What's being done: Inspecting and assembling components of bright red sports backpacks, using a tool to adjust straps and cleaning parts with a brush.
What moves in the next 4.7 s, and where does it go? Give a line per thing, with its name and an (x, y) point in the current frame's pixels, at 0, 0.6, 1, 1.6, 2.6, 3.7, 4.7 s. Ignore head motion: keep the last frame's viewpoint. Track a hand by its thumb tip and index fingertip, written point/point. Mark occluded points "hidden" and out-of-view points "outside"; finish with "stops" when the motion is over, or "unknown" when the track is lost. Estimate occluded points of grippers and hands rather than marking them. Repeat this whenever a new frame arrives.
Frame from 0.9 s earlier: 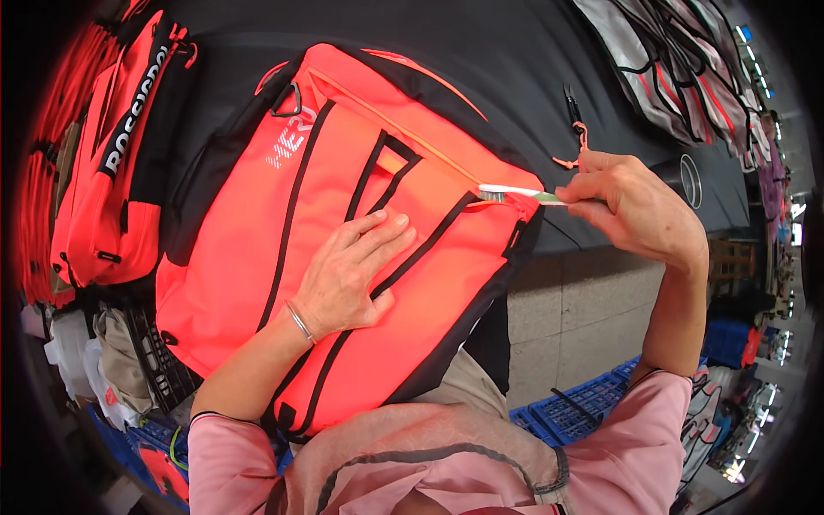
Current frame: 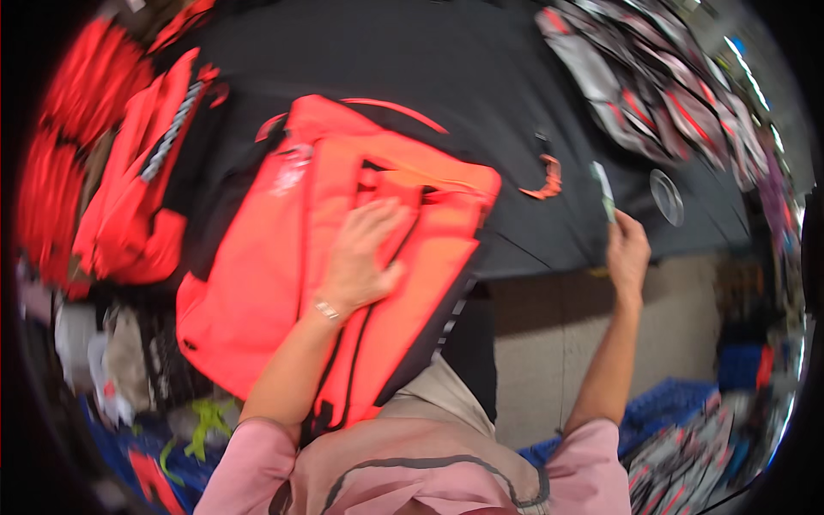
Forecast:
bright red backpack with black trim: (341, 257) (341, 257) (330, 258) (127, 259) (299, 302) (304, 304) (92, 216)
white and green toothbrush: (606, 200) (591, 177) (594, 190) stops
left hand: (391, 260)/(401, 211) (390, 233)/(382, 202) (241, 202)/(212, 197) (82, 253)/(99, 245) (245, 250)/(228, 216) (269, 369)/(211, 366) (58, 261)/(55, 239)
right hand: (615, 223)/(617, 211) (603, 190)/(608, 178) (481, 268)/(477, 290) (570, 220)/(558, 175) (432, 235)/(441, 186) (353, 342)/(348, 315) (288, 6)/outside

